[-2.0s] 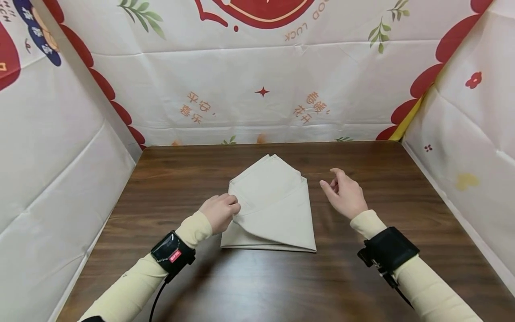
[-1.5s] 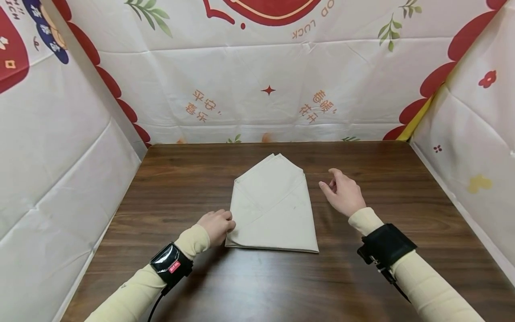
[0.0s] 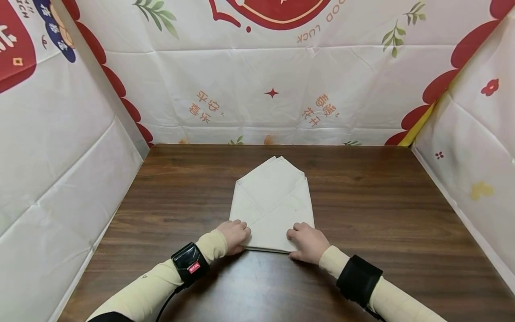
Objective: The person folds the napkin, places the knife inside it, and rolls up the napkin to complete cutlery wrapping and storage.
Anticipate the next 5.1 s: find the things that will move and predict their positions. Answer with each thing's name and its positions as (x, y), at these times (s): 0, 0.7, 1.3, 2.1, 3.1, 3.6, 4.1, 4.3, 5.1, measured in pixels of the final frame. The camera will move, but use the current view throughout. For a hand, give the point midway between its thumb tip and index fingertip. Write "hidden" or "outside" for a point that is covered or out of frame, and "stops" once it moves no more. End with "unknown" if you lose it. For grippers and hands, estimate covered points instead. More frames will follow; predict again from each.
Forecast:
left hand: (251, 243) (248, 236) (254, 235) (250, 228) (249, 232) (249, 230) (246, 237) (246, 239) (248, 226)
right hand: (298, 248) (302, 241) (302, 246) (302, 230) (301, 235) (307, 236) (305, 240) (305, 243) (300, 231)

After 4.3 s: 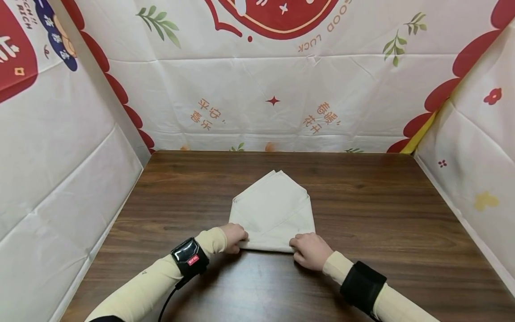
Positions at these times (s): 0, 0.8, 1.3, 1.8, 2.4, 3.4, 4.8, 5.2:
left hand: (247, 247) (248, 234) (245, 232) (247, 237) (244, 241) (249, 233) stops
right hand: (306, 252) (301, 239) (305, 238) (304, 245) (307, 250) (304, 239) stops

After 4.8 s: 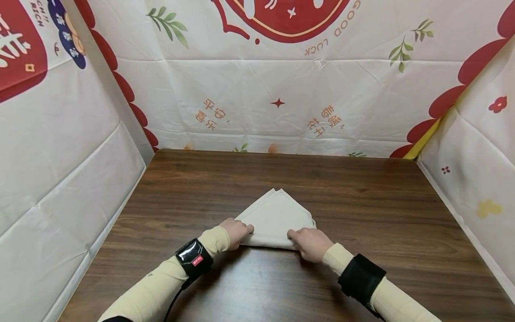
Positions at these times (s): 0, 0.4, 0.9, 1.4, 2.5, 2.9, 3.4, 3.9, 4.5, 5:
left hand: (251, 238) (252, 236) (254, 231) (256, 235) (257, 232) (258, 229) (259, 224) (259, 230) stops
right hand: (302, 243) (304, 242) (304, 235) (301, 240) (303, 238) (300, 231) (299, 225) (298, 233) (298, 238) (296, 234)

